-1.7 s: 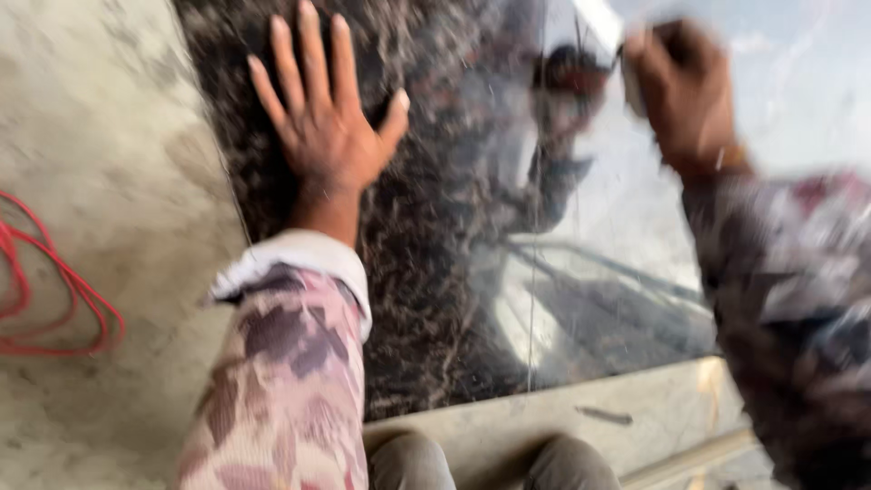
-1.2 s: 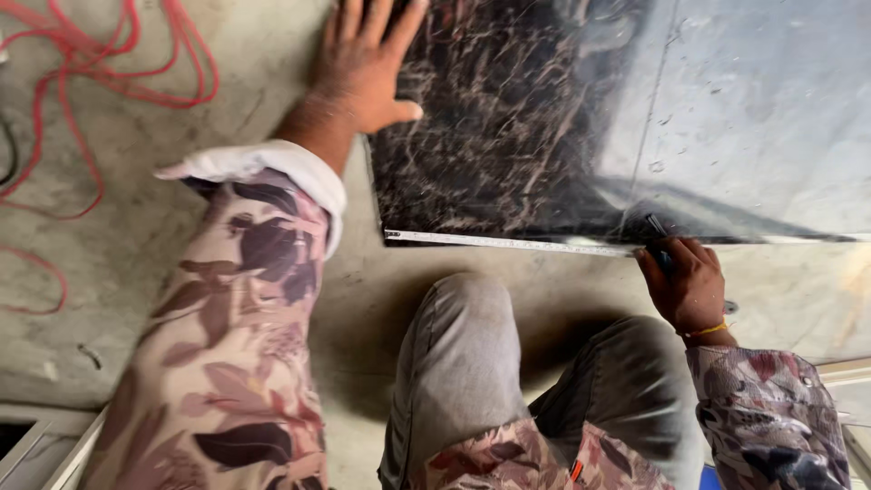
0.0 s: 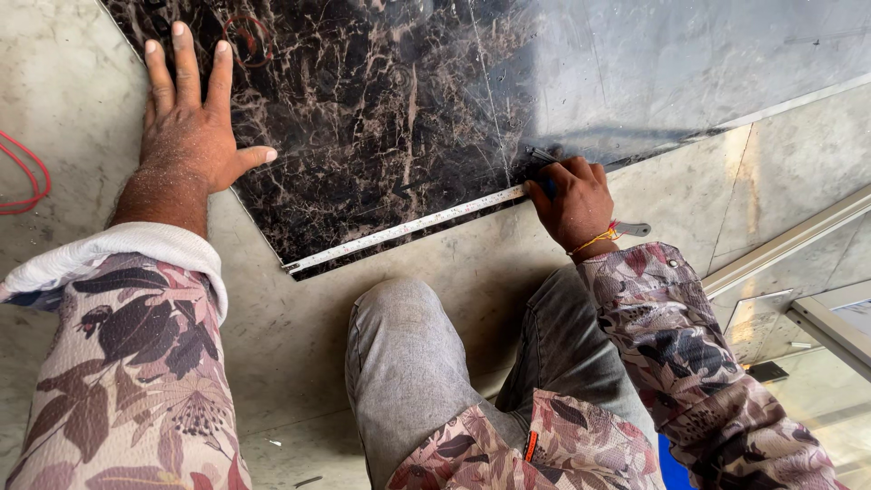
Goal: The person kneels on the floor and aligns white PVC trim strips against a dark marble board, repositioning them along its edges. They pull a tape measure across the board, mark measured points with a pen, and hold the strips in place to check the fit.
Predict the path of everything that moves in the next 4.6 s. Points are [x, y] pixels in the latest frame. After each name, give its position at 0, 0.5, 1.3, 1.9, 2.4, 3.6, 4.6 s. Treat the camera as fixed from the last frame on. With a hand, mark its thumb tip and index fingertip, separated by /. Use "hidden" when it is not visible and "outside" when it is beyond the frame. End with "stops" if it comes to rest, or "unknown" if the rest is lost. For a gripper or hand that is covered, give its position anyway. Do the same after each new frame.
white and blue tape measure: [547, 186] [566, 278] [414, 253] [419, 214] [420, 225] [395, 131] outside
left hand: [272, 158]/[223, 44] [254, 131]/[222, 44] [422, 258]/[405, 234] [416, 214]/[401, 208] [419, 219]/[411, 209] [395, 135]/[392, 143] outside
right hand: [527, 186]/[542, 177] [545, 284]/[542, 282] [623, 177]/[624, 162] [710, 171]/[747, 176] [696, 180]/[732, 186] outside outside

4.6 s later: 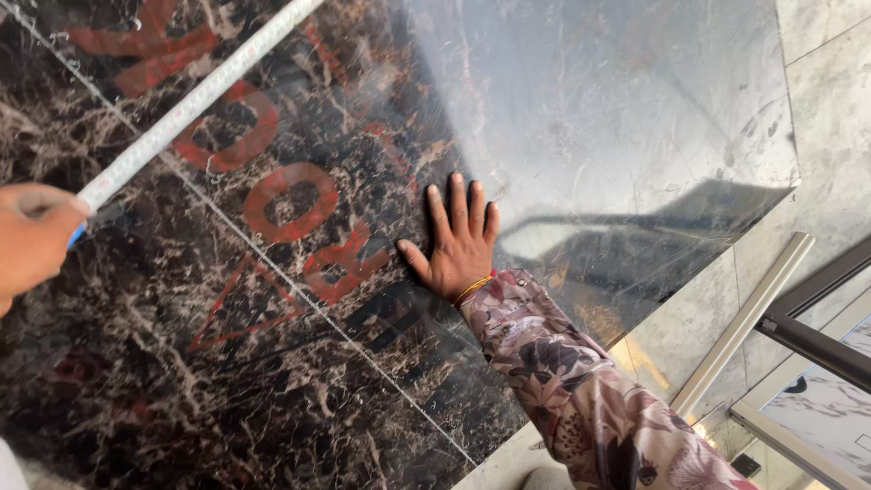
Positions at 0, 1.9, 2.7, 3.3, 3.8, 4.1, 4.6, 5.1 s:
large dark marble board: [490, 150] [490, 150] [527, 281] [533, 298] [549, 328] [572, 331] [543, 295] [606, 168]
narrow dark marble panel: [163, 340] [163, 340] [239, 321] [224, 346] [255, 376] [291, 362] [219, 366] [306, 403]
white and blue tape measure: [61, 225] outside outside stops
left hand: [88, 194]/[90, 201] outside outside outside outside outside outside outside
right hand: [403, 244]/[436, 189] [417, 230]/[430, 190] [494, 386]/[482, 374] [496, 406]/[481, 401] [538, 473]/[514, 460] outside [483, 426]/[492, 398] [465, 457]/[452, 401]

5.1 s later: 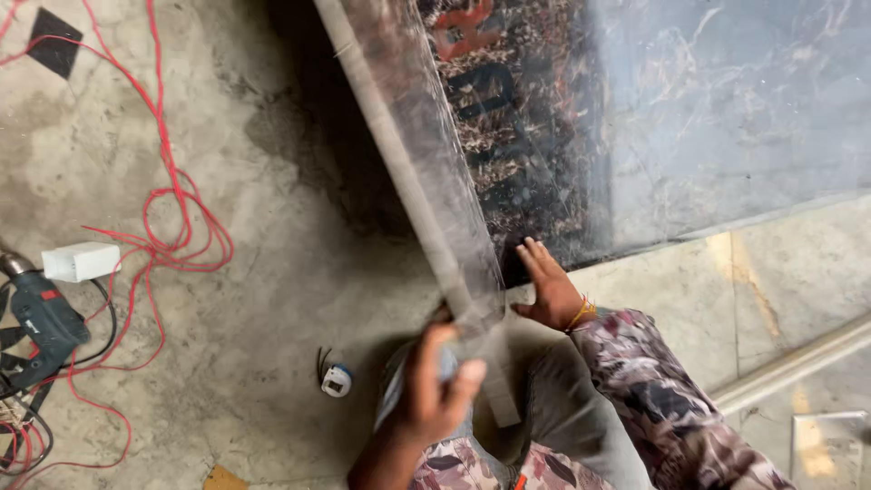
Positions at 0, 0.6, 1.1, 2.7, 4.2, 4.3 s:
narrow dark marble panel: [415, 163] [570, 149] [570, 149] [570, 149] [570, 149] [565, 170]
black utility knife: [622, 318] [622, 318] [601, 319] hidden [497, 288] [489, 295]
left hand: [474, 364]/[462, 336] [492, 319]/[481, 287] [440, 345]/[431, 330] unknown
right hand: [517, 311]/[524, 250] [663, 320]/[690, 297] [598, 331]/[603, 315] [597, 118]/[651, 90] [653, 239]/[683, 218] [645, 254]/[659, 259]

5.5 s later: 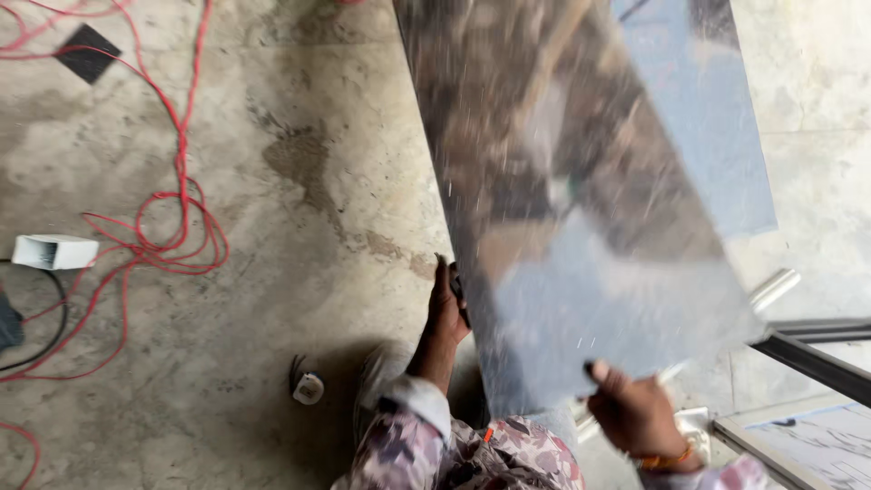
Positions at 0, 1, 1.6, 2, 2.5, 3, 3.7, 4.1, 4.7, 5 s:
narrow dark marble panel: [565, 191] [277, 200] [265, 157] stops
white and blue tape measure: [308, 389] [308, 389] [310, 384] [313, 381] [486, 348] [457, 314] [627, 320] stops
black utility knife: [455, 283] [216, 428] [294, 373] [306, 372] [477, 345] [458, 305] [685, 279] stops
white PVC trim strip: [762, 295] [762, 295] [762, 295] [762, 295] [762, 295] [762, 295] [762, 295] [762, 295] [762, 295] [753, 337]
left hand: [447, 264]/[465, 264] [241, 387]/[236, 390] [320, 385]/[290, 370] [326, 386]/[296, 369] [486, 375]/[473, 339] [455, 331]/[447, 296] [616, 296]/[652, 271] [602, 263]/[630, 222] [596, 250]/[622, 230] [606, 251]/[637, 231]
right hand: [590, 384]/[589, 360] [338, 380]/[347, 361] [480, 365]/[474, 360] [461, 381]/[458, 372] [482, 347]/[470, 334] [588, 382]/[626, 396] [557, 382]/[601, 418] [551, 384]/[588, 421] [561, 379]/[596, 416] [551, 390]/[564, 418]

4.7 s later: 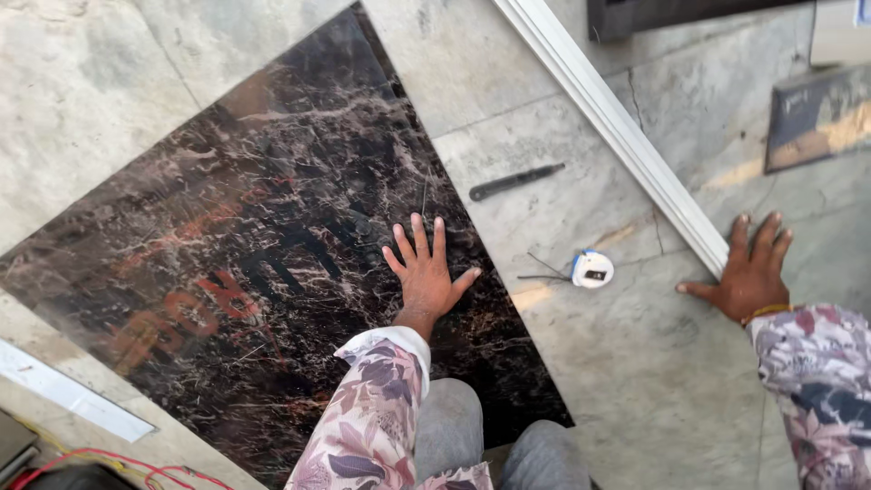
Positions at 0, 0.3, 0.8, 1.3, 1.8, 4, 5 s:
white PVC trim strip: [619, 136] [644, 205] [504, 312] [471, 285] [457, 278] [440, 271] [450, 249]
left hand: [479, 269]/[437, 218] [478, 262]/[434, 206] [423, 224]/[374, 183] [414, 155]/[364, 112] [400, 153]/[356, 113] [383, 139]/[329, 94] [415, 157]/[371, 118]
right hand: [675, 287]/[747, 211] [689, 297]/[739, 272] [534, 386]/[562, 378] [530, 423]/[559, 406] [537, 437]/[557, 423] [522, 401]/[564, 383] [505, 366]/[545, 346]

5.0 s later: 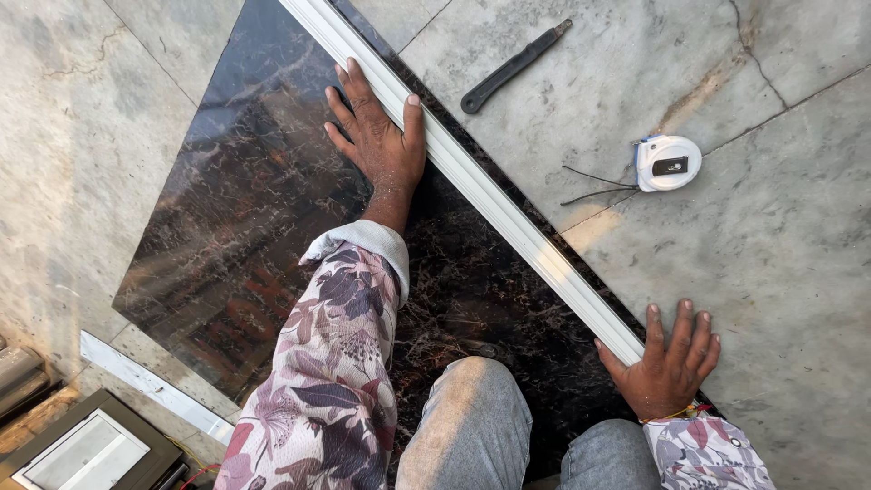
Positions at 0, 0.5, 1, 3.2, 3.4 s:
white PVC trim strip: [483, 197] [484, 193] [482, 194] [519, 254] [488, 219]
right hand: [602, 344]/[653, 308] [603, 343]/[653, 308] [602, 346]/[652, 309] [570, 338]/[628, 299] [580, 334]/[631, 299]

